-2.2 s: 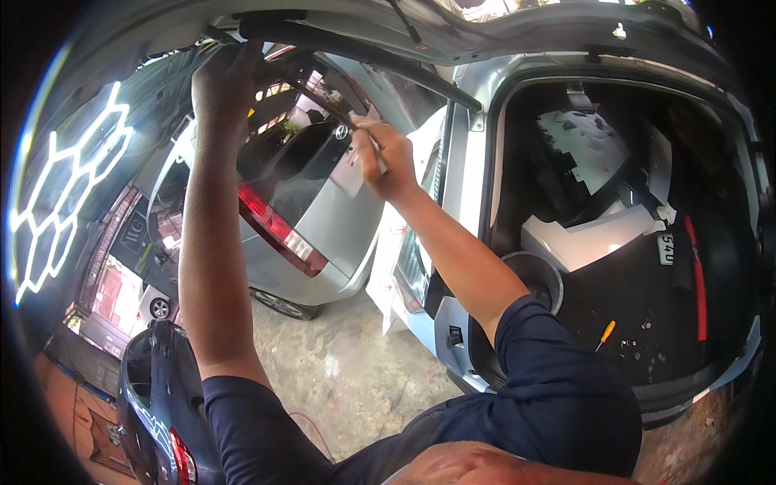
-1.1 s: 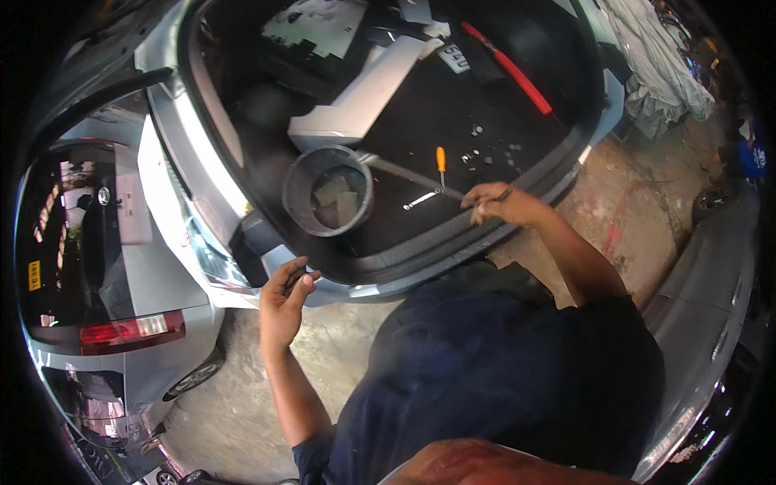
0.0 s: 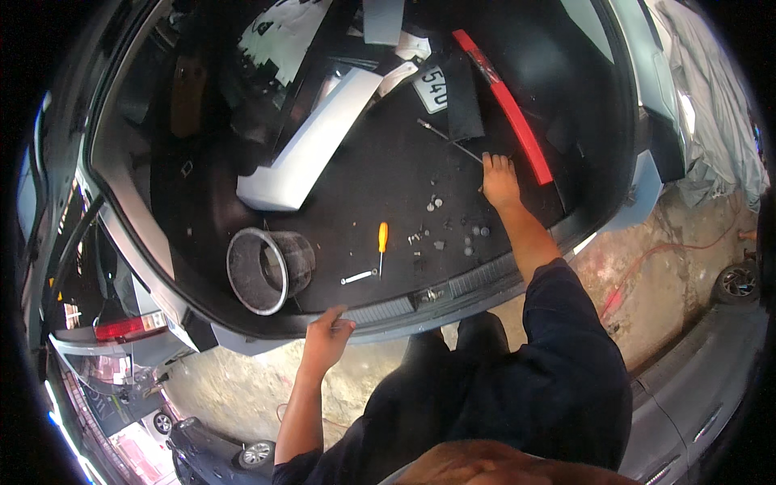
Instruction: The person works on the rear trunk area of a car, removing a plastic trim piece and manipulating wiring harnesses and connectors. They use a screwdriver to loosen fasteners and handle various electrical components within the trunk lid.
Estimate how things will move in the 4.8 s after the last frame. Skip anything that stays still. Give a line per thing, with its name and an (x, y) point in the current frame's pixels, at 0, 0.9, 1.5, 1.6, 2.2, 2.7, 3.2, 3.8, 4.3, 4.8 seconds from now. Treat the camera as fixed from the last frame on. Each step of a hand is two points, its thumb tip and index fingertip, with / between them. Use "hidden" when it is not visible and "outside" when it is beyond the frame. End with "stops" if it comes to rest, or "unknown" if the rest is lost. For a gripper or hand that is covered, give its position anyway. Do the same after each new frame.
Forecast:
long metal socket wrench: (458, 145) (444, 126) (444, 126) (444, 126) (444, 126) (444, 126) (444, 126) hidden hidden hidden
long pale blue trim panel: (313, 143) (317, 136) (271, 122) (265, 109) (288, 81) (372, 96) (369, 110) (371, 129) stops
dark plastic trim cover: hidden hidden (286, 182) (286, 182) (286, 182) (286, 182) (286, 182) (286, 182) (264, 171) (245, 217)
left hand: (351, 322)/(343, 305) (351, 128)/(335, 83) (286, 97)/(283, 75) (280, 91)/(276, 70) (345, 13)/outside (424, 61)/(419, 39) (431, 71)/(412, 45) (272, 171)/(272, 185) (249, 176)/(245, 178) (211, 247)/(211, 244)
right hand: (484, 184)/(489, 154) (488, 160)/(501, 143) (489, 160)/(502, 143) (488, 160)/(501, 143) (490, 160)/(503, 143) (493, 159)/(505, 142) (492, 156)/(504, 140) (497, 156)/(511, 142) (501, 153)/(515, 140) (498, 155)/(504, 133)

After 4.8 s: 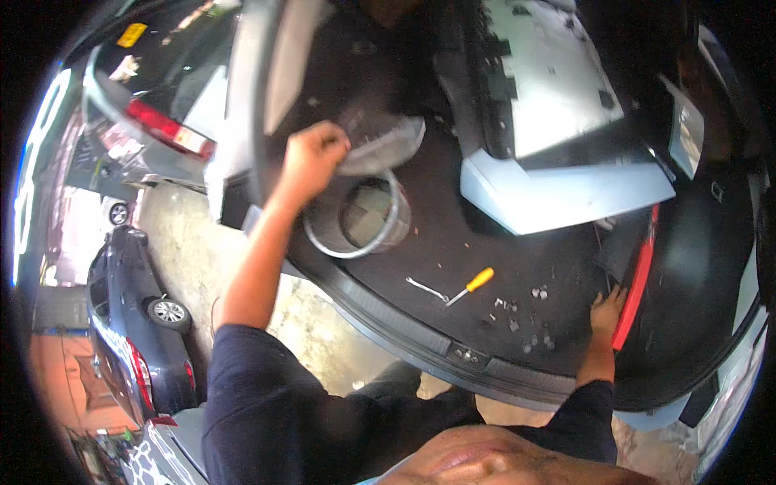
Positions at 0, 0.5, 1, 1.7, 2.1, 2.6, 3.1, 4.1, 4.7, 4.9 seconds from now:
dark plastic trim cover: (382, 145) (373, 264) (317, 230) hidden hidden hidden hidden hidden hidden hidden
left hand: (345, 146)/(345, 143) (305, 303)/(307, 289) (241, 339)/(230, 245) unknown
right hand: (603, 296)/(621, 285) (526, 321)/(544, 278) (270, 324)/(268, 303) (173, 332)/(147, 290) (201, 359)/(194, 338) (190, 361)/(184, 347) (199, 368)/(197, 356) (166, 351)/(158, 334) (193, 376)/(194, 366) (197, 374)/(198, 366)

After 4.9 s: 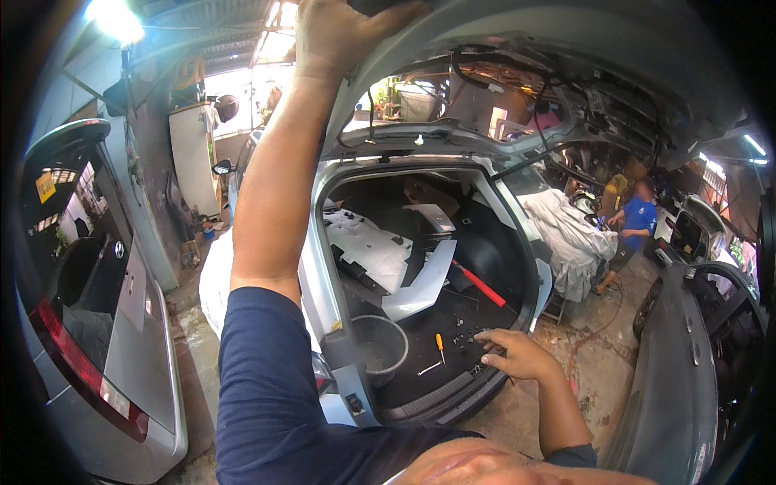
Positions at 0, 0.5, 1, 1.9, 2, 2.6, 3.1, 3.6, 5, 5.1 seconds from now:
dark plastic trim cover: (382, 5) (392, 1) outside (355, 10) (351, 12) (334, 24) (332, 27) (381, 131) (355, 57) (344, 40)
left hand: (424, 7)/outside (423, 8)/outside (403, 25)/outside (381, 43)/(354, 11) (375, 40)/(349, 4) (364, 31)/(347, 7) (361, 40)/(334, 3) (368, 156)/(323, 144) (362, 100)/(341, 73) (357, 77)/(327, 53)
right hand: (485, 360)/(480, 338) (474, 358)/(467, 334) (473, 334)/(462, 305) (369, 22)/outside (375, 26)/outside (347, 43)/(317, 28) (357, 27)/(329, 9) (418, 181)/(391, 185) (402, 71)/(343, 36) (387, 51)/(342, 15)

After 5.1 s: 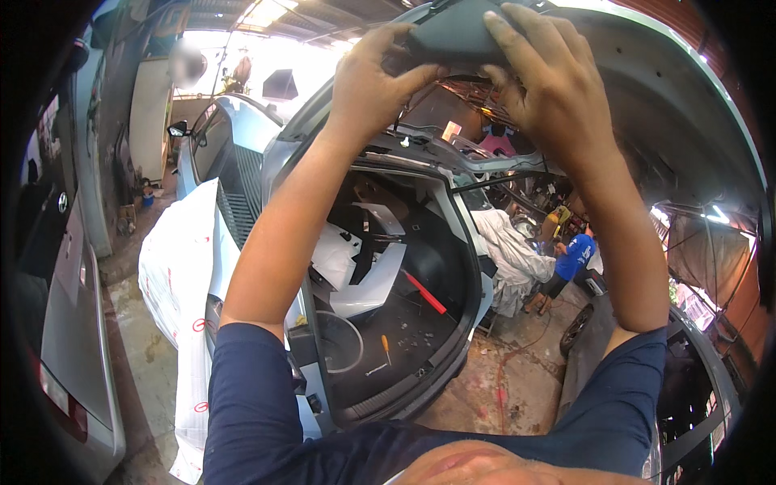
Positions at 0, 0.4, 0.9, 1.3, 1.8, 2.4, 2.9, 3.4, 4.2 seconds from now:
dark plastic trim cover: (461, 36) (460, 23) (461, 28) (466, 20) (495, 18) (531, 20) hidden hidden (515, 15)
left hand: (441, 73)/(416, 36) (453, 40)/(424, 1) (465, 47)/(432, 19) (476, 44)/outside (462, 46)/(444, 3) (461, 45)/(440, 10) (450, 44)/(428, 9) (462, 47)/(425, 8) (412, 24)/(408, 1)
right hand: (508, 71)/(497, 22) (510, 38)/outside (502, 29)/(502, 0) (511, 27)/outside (374, 103)/(365, 81) (405, 28)/(397, 5) (432, 35)/(435, 25) (327, 44)/(340, 25) (377, 42)/(361, 27)

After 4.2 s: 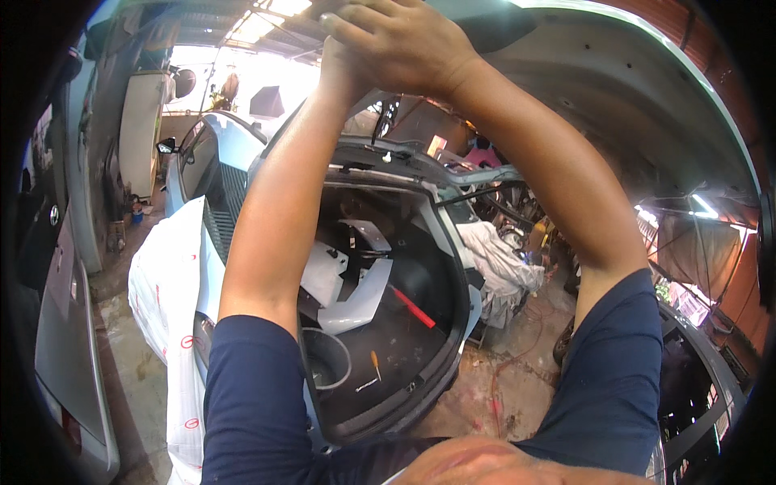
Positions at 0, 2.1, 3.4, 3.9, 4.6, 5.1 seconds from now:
black latch assembly with yellow lever: hidden hidden (276, 323) (265, 326) (282, 317) (400, 310)
left hand: (391, 41)/(387, 19) (345, 191)/(327, 163) (275, 318)/(267, 319) (269, 325)/(262, 331) (277, 308)/(271, 309) (391, 299)/(388, 301)
right hand: (353, 61)/(337, 47) (493, 463)/(492, 461) (573, 445)/(575, 450) (560, 427)/(561, 431) (534, 425)/(531, 429) (482, 351)/(477, 342)

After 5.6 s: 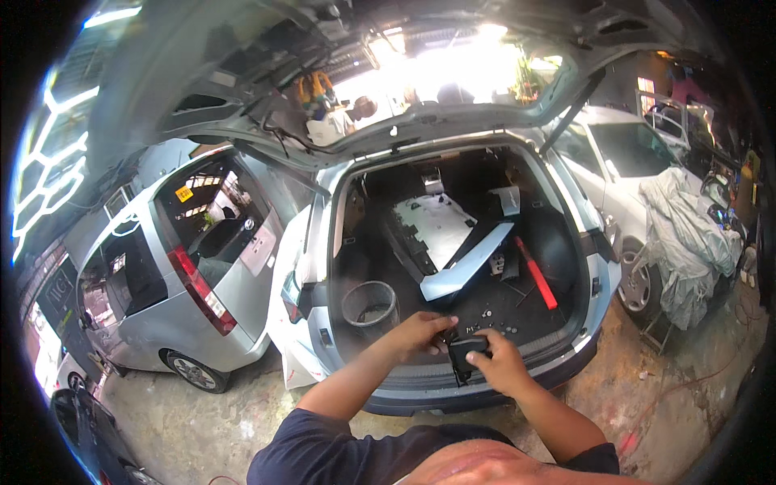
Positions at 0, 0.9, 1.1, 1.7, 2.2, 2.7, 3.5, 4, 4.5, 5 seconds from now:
black latch assembly with yellow lever: (462, 352) (473, 232) (486, 221) (527, 209) (575, 209) (587, 196) (476, 91) (577, 107) (582, 96) (555, 90)
wiring harness with connectors: hidden hidden hidden hidden (325, 106) (325, 106) (325, 106) (325, 106) (363, 91) (350, 93)
left hand: (456, 321)/(454, 331) (403, 240)/(446, 224) (407, 211)/(454, 205) (444, 226)/(481, 206) (477, 288)/(473, 215) (415, 222)/(394, 175) (460, 128)/(458, 97) (453, 124)/(426, 62) (437, 49)/(434, 23) (427, 53)/(428, 26)
right hand: (469, 354)/(474, 336) (561, 208)/(543, 169) (559, 222)/(558, 156) (591, 185)/(597, 148) (604, 172)/(604, 134) (618, 138)/(614, 96) (542, 85)/(560, 64) (607, 119)/(624, 99) (602, 122)/(610, 129) (561, 124)/(555, 140)

